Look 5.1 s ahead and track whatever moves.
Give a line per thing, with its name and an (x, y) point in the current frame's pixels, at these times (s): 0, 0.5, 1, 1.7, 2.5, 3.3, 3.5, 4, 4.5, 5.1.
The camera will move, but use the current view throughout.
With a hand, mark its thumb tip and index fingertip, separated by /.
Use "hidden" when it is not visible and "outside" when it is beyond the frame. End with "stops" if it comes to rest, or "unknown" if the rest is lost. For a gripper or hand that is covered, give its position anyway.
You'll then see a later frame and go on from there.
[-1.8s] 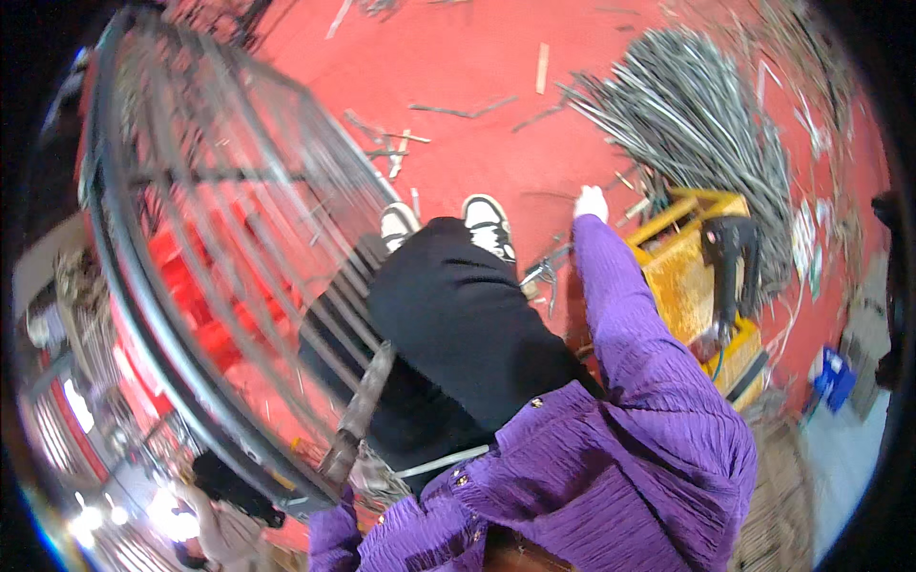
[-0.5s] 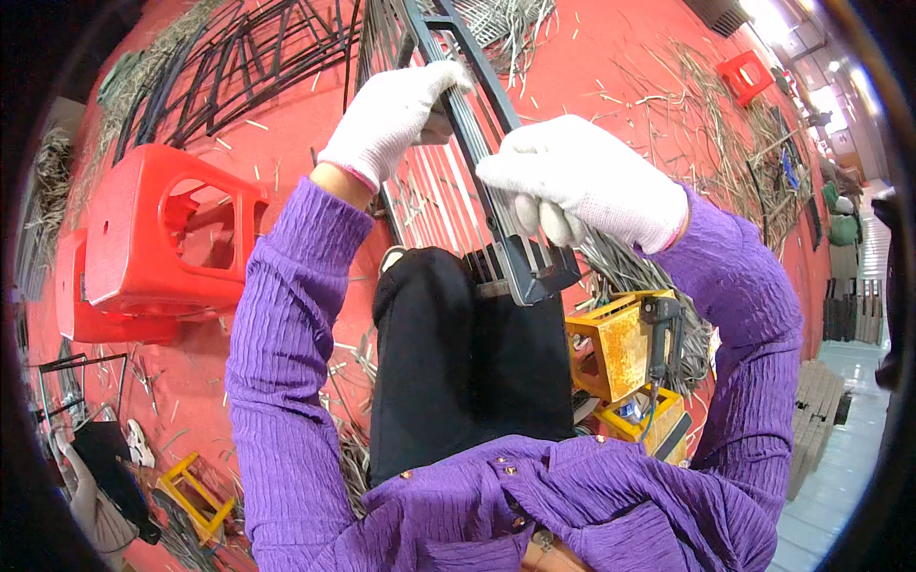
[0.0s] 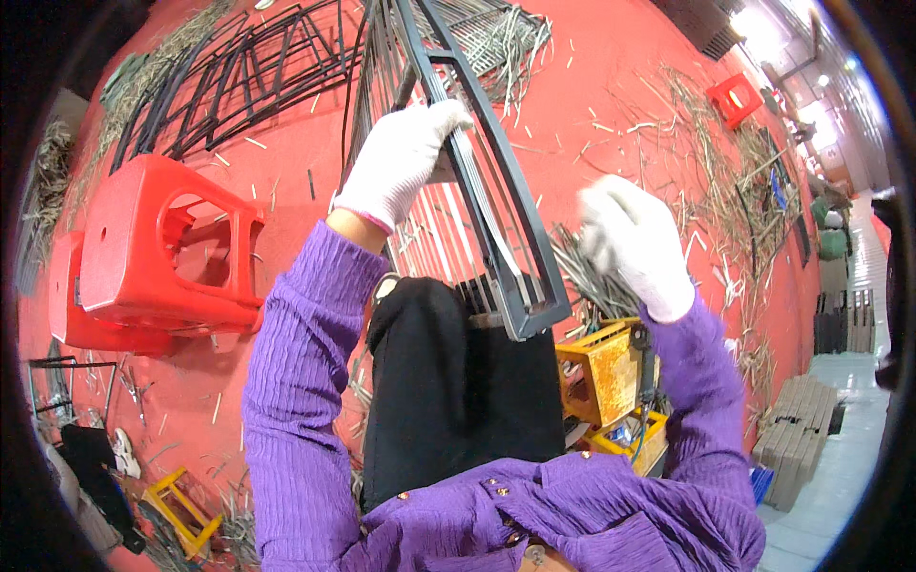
metal chair frame with gray wicker slats: (455, 179) (445, 184) (445, 191) (419, 139) (410, 144) (407, 152) (424, 146) (439, 184) (431, 185) (456, 204)
black pneumatic staple gun: (644, 357) (650, 344) (691, 282) (519, 48) (564, 74) (523, 89) (569, 109) (683, 261) (673, 253) (659, 237)
short gray wicker strip: (484, 207) (487, 211) (508, 213) (504, 201) (512, 229) (506, 226) (503, 222) (486, 204) (483, 190) (497, 225)
left hand: (462, 112)/(470, 131) (464, 113)/(478, 130) (476, 115)/(494, 128) (475, 122)/(497, 137) (485, 130)/(515, 161) (483, 143)/(510, 163) (476, 137)/(510, 160) (507, 237)/(525, 231) (499, 253)/(530, 221) (479, 154)/(497, 163)
right hand: (591, 204)/(591, 229) (640, 370)/(653, 364) (694, 306)/(691, 309) (570, 63)/(590, 83) (608, 112)/(594, 115) (589, 92)/(600, 109) (612, 112)/(625, 135) (697, 325)/(692, 334) (693, 338)/(688, 307) (695, 289)/(711, 318)

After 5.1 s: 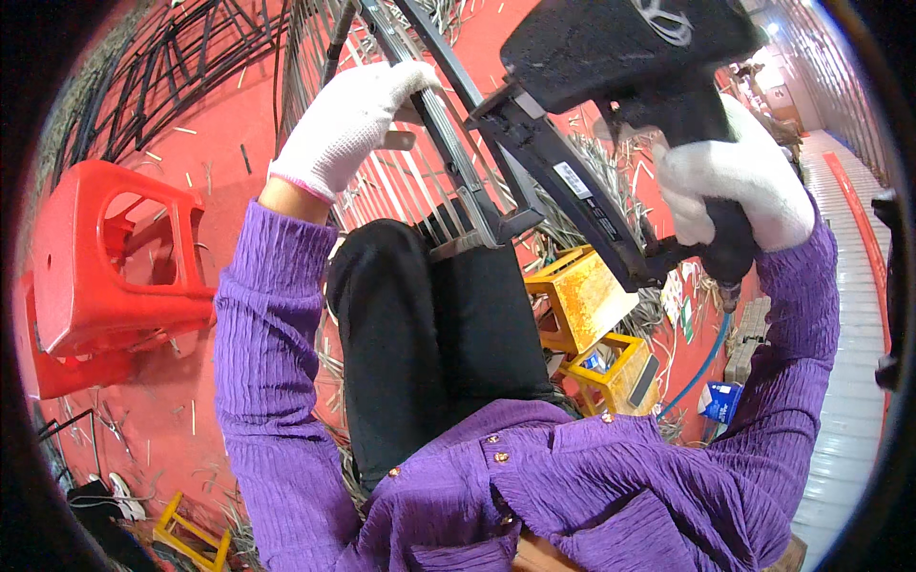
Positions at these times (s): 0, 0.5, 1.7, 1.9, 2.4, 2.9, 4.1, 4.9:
metal chair frame with gray wicker slats: (408, 122) (394, 129) (383, 103) stops
black pneumatic staple gun: (637, 107) (586, 88) (586, 69) (590, 61) (605, 60) (654, 89) (607, 260) (610, 276)
long gray wicker strip: hidden hidden (265, 202) (265, 202) (265, 202) (265, 202) outside (465, 447)
left hand: (427, 72)/(445, 83) (419, 80)/(443, 79) (363, 192)/(371, 195) (363, 194)/(372, 197) (359, 192)/(366, 197) (340, 201)/(347, 204) outside (389, 490)/(374, 487)
right hand: (675, 166)/(695, 196) (644, 138)/(686, 181) (632, 114)/(667, 160) (629, 112)/(666, 161) (633, 120)/(660, 163) (657, 155)/(643, 158) (595, 265)/(619, 250) (334, 257)/(320, 289)

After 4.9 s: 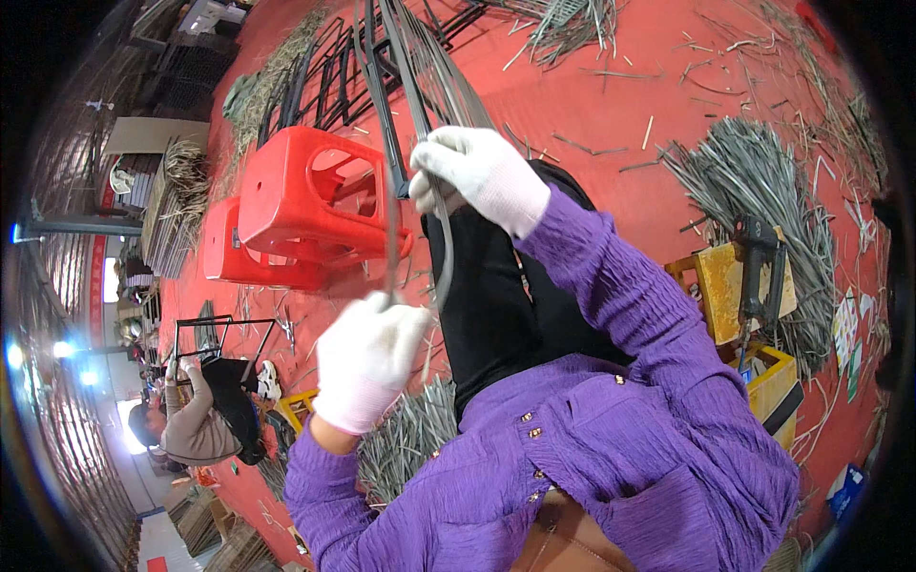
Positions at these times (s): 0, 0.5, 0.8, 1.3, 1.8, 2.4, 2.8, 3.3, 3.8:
metal chair frame with gray wicker slats: (426, 100) (428, 116) (423, 124) (427, 112) (437, 103) (446, 109) (445, 111) (442, 123) (437, 117)
long gray wicker strip: (444, 265) (486, 214) (450, 152) (421, 113) (433, 105) (444, 189) (455, 185) (455, 190) (465, 193)
left hand: (426, 332)/(415, 322) (415, 201)/(404, 193) (399, 180)/(379, 191) (425, 185)/(413, 190) (422, 195)/(421, 183) (400, 204)/(420, 178) (427, 195)/(437, 172) (423, 200)/(419, 163) (444, 193)/(432, 164)
right hand: (415, 156)/(413, 176) (570, 262)/(565, 281) (730, 28)/(741, 21) (430, 173)/(412, 161) (437, 182)/(422, 157) (454, 228)/(464, 223) (460, 220)/(468, 216) (460, 232)/(469, 228) (471, 229)/(480, 231)

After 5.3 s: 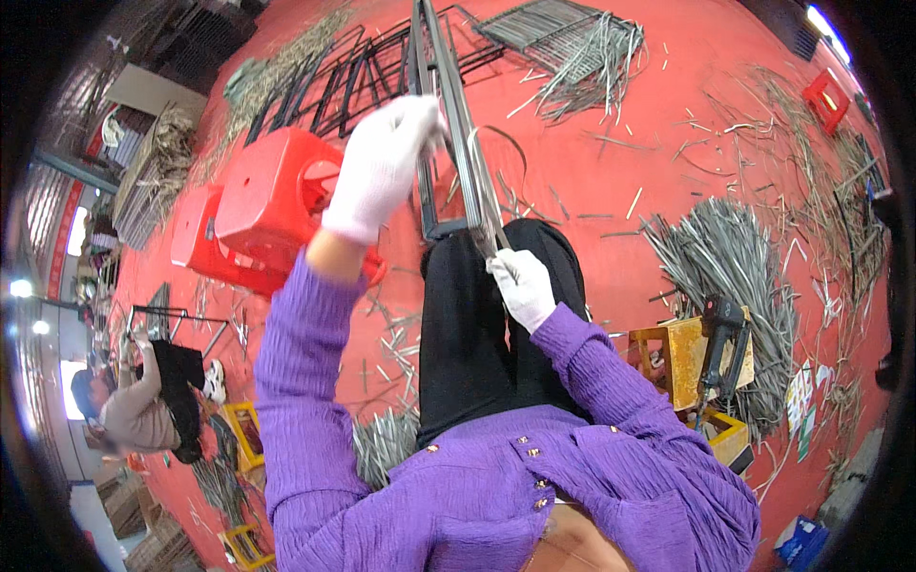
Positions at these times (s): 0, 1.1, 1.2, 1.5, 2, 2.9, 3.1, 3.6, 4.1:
metal chair frame with gray wicker slats: (455, 143) (457, 153) (460, 152) (454, 147) (430, 117) (557, 159) (562, 166) stops
black pneumatic staple gun: (723, 340) (723, 340) (723, 340) (723, 340) (723, 340) hidden hidden (726, 323) (739, 319)
long gray wicker strip: (491, 236) (505, 219) (507, 219) (520, 163) (504, 128) (362, 272) (380, 270) (390, 279) (390, 291)
left hand: (426, 111)/(435, 134) (449, 236)/(438, 233) (450, 235)/(440, 233) (453, 220)/(448, 203) (422, 160)/(411, 145) (412, 133)/(411, 139) (419, 144)/(419, 148) (428, 187)/(436, 188) (426, 180)/(421, 185)
right hand: (492, 265)/(491, 269) (491, 261)/(499, 261) (492, 260)/(501, 259) (509, 276)/(525, 254) (510, 227)/(514, 208) (594, 90)/(585, 78) (600, 94)/(588, 75) (724, 336)/(744, 321) (721, 341)/(724, 341)

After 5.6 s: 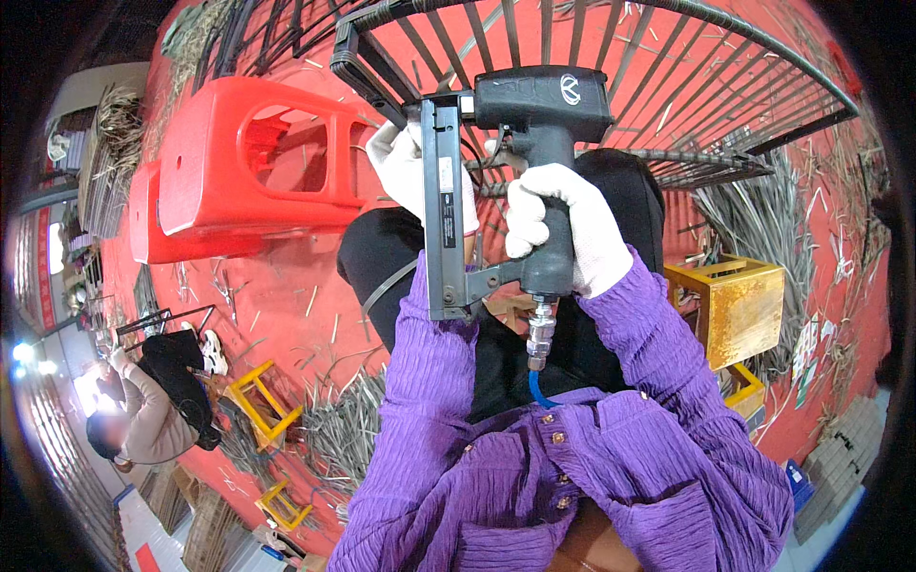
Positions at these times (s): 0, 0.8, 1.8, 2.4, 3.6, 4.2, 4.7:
metal chair frame with gray wicker slats: (615, 79) (599, 76) (606, 56) (616, 66) (630, 137) (630, 124) (585, 131)
black pneumatic staple gun: (515, 157) (539, 149) (750, 316) (739, 317) stops
long gray wicker strip: (386, 286) hidden (419, 186) (423, 214) (487, 336) (479, 347) (479, 347)
left hand: (417, 114)/(420, 122) (389, 118)/(388, 120) (351, 150)/(340, 133) (356, 141)/(347, 125) (453, 206)/(449, 202) (407, 63)/(460, 90) (453, 119)/(470, 114)
right hand: (527, 171)/(537, 195) (515, 164)/(509, 175) (728, 316)/(746, 313) (718, 432)/(728, 436) (664, 342)/(648, 333) (714, 188)/(736, 137) (513, 102)/(534, 104)

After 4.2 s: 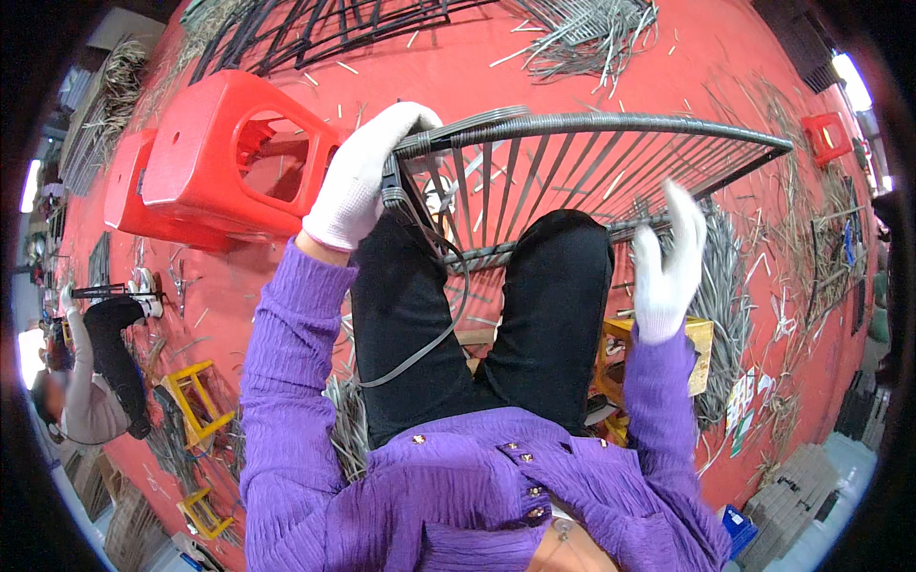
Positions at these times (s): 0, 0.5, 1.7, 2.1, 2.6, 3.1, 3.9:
metal chair frame with gray wicker slats: (565, 179) (526, 180) (569, 190) (571, 190) (501, 198) (473, 199) (566, 188)
black pneumatic staple gun: (666, 363) (666, 363) (666, 363) (671, 347) (708, 153) (555, 75) (710, 325)
left hand: (406, 106)/(440, 136) (429, 158)/(443, 156) (397, 140)/(430, 146) (374, 151)/(399, 149) (402, 158)/(419, 158) (414, 156)/(423, 151) (376, 127)/(406, 124)
right hand: (637, 237)/(660, 196) (477, 151)/(492, 156) (696, 258)/(706, 237) (656, 365)/(665, 365) (712, 257)/(708, 204) (631, 136)/(586, 80) (694, 334)/(713, 329)

